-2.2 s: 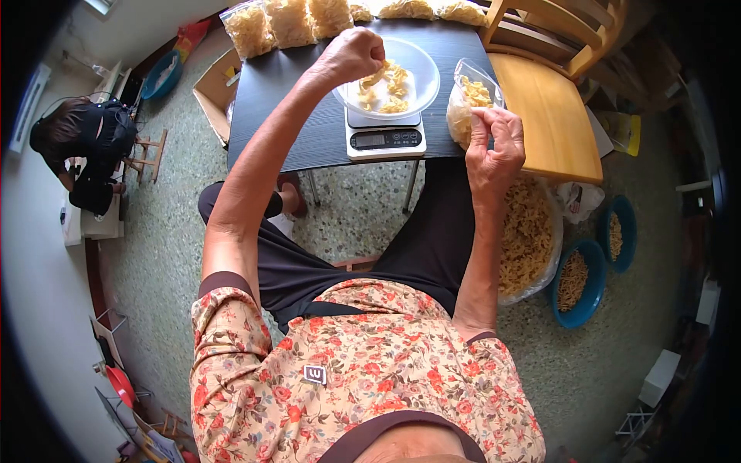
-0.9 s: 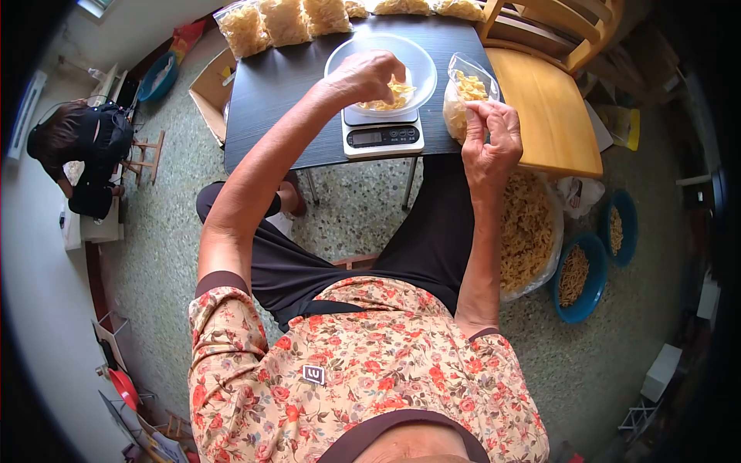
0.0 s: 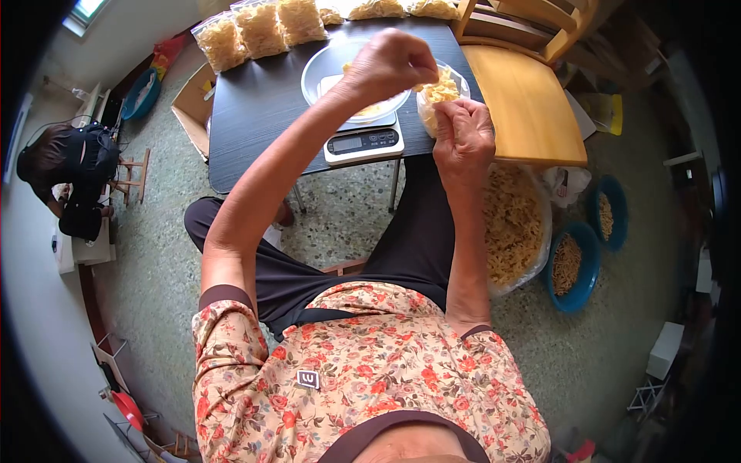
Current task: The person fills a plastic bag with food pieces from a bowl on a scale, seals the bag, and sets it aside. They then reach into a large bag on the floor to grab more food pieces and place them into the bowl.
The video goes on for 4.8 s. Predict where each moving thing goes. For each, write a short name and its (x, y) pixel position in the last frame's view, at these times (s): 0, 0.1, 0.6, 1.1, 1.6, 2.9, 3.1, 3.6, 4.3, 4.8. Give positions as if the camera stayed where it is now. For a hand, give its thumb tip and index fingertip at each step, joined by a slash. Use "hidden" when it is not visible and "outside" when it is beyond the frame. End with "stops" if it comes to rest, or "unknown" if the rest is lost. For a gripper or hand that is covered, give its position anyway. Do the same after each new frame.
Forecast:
clear zip bag of food pieces: (441, 95) (442, 97) (445, 96) (438, 96) (437, 95) (439, 118) (444, 100) stops
pale yellow food pieces: (431, 86) (349, 91) (349, 91) (356, 94) (350, 89) (342, 94) (342, 94) (363, 96) (369, 63) (438, 90)
left hand: (430, 75)/(429, 71) (433, 83)/(432, 81) (407, 65)/(407, 61) (340, 92)/(345, 85) (337, 76)/(341, 73) (444, 93)/(446, 92) (414, 60)/(413, 55) (365, 96)/(376, 78) (372, 62)/(370, 59) (431, 85)/(431, 82)

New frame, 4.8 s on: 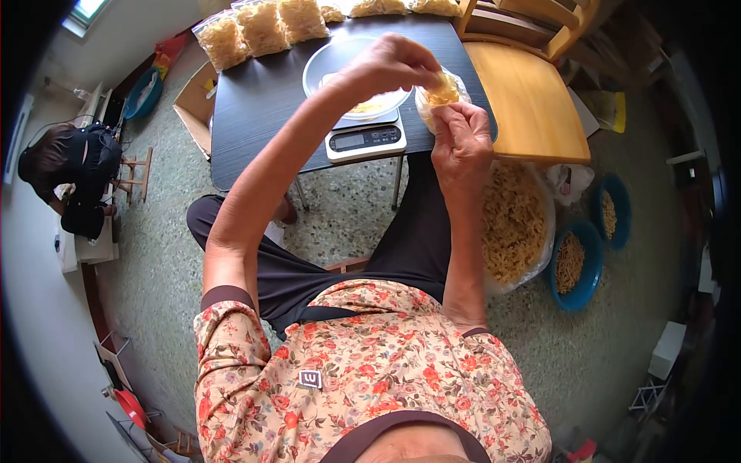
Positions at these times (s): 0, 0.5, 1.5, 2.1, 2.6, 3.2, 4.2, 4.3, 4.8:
pale yellow food pieces: (440, 87) (344, 92) (359, 102) (352, 76) (439, 96) (364, 105) stops
left hand: (433, 81)/(433, 78) (445, 114)/(438, 101) (342, 96)/(349, 89) (355, 65)/(353, 60) (438, 90)/(438, 85) (434, 69)/(439, 65) (377, 82)/(360, 70) (379, 85)/(362, 74) (366, 73)/(364, 68)

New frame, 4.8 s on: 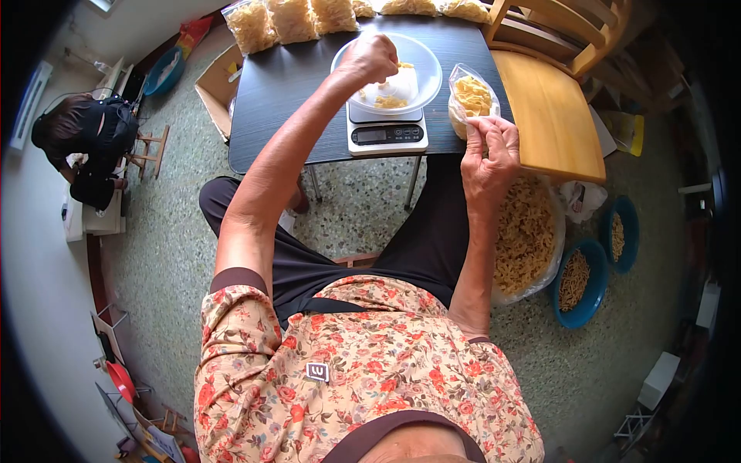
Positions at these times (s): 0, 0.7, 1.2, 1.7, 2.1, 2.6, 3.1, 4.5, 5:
clear zip bag of food pieces: (471, 101) (477, 106) (477, 109) (474, 103) (473, 101) (472, 100) hidden (477, 115) (474, 100)
pale yellow food pieces: (389, 102) (389, 102) (389, 102) (392, 104) (387, 98) (380, 91) (395, 89) (485, 107) hidden
left hand: (395, 70)/(393, 66) (469, 93)/(470, 82) (470, 93)/(474, 90) (388, 108)/(402, 101) (383, 98)/(394, 97) (379, 94)/(382, 71) (382, 84)/(385, 82) (485, 97)/(489, 95) (374, 77)/(376, 72)

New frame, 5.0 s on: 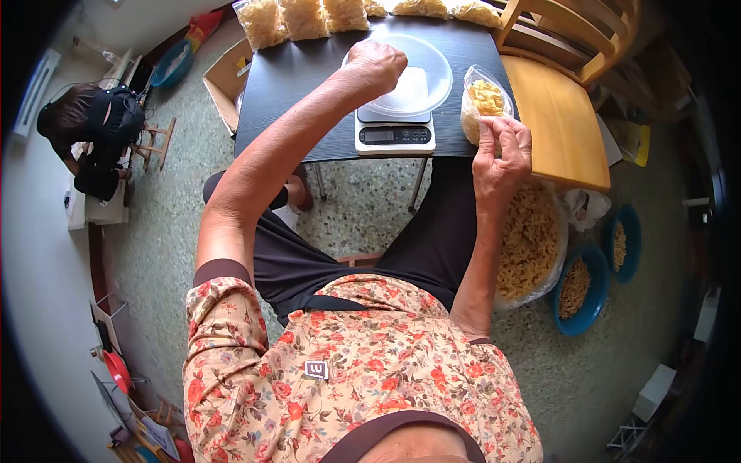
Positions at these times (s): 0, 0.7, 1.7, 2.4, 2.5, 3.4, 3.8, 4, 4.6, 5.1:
clear zip bag of food pieces: (483, 103) (479, 105) (502, 111) (494, 106) (495, 106) (485, 99) (492, 99) (491, 98) (508, 88) (507, 91)
left hand: (383, 76)/(385, 71) (389, 82)/(391, 77) (485, 96)/(493, 82) (488, 79)/(488, 69) (492, 88)/(500, 72) (486, 82)/(479, 74) (491, 77)/(489, 69) (487, 80)/(484, 75) (506, 58)/(504, 55) (511, 61)/(510, 55)
right hand: (483, 122)/(488, 118) (480, 123)/(484, 119) (500, 122)/(502, 120) (530, 96)/(528, 92) (529, 97)/(528, 94) (511, 96)/(514, 90) (514, 92)/(513, 84) (510, 95)/(519, 76) (482, 113)/(503, 85) (491, 99)/(510, 79)

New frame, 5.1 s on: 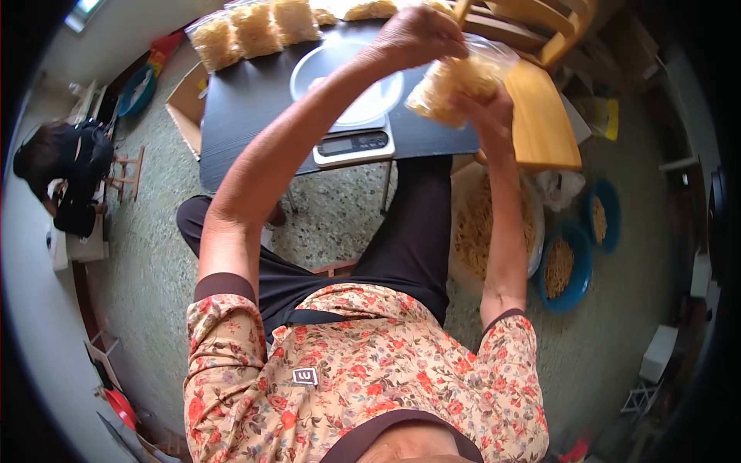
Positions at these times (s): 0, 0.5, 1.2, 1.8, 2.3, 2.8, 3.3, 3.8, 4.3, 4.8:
clear zip bag of food pieces: (460, 84) (445, 31) outside outside outside outside outside (343, 2) stops
left hand: (462, 54)/(461, 48) (460, 6)/outside outside outside outside outside (306, 19)/(309, 11) (330, 17)/(342, 4) (336, 26)/(344, 6) (287, 60)/(292, 39)
right hand: (446, 94)/(465, 71) (460, 60)/(470, 37) outside (351, 2)/outside (355, 4)/outside (353, 9)/outside (358, 5)/outside (373, 7)/outside (421, 23)/(419, 20) (436, 85)/(442, 88)

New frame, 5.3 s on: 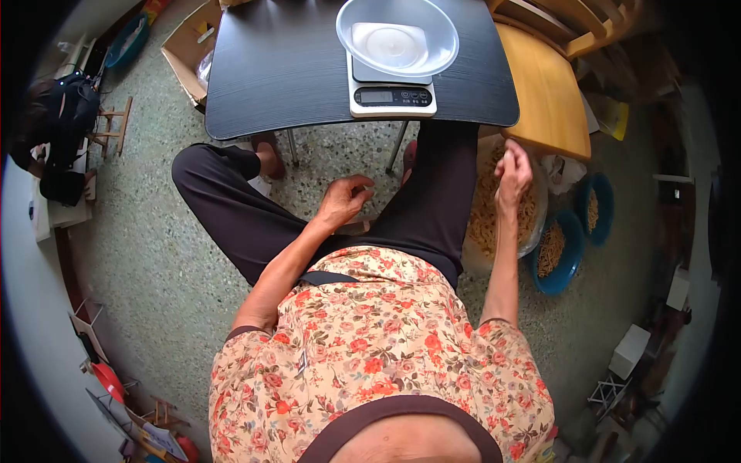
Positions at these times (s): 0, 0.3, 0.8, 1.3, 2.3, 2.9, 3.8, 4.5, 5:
left hand: (370, 195)/(371, 186) (366, 199)/(365, 191) (366, 204)/(364, 196) (356, 203)/(355, 193) (359, 211)/(357, 200) stops
right hand: (506, 150)/(508, 141) (486, 212)/(482, 210) (474, 213)/(472, 212) (477, 231)/(492, 221) (498, 200)/(511, 198) (494, 204)/(515, 195) (467, 194)/(487, 177) (489, 198)/(503, 187) (475, 208)/(495, 194)

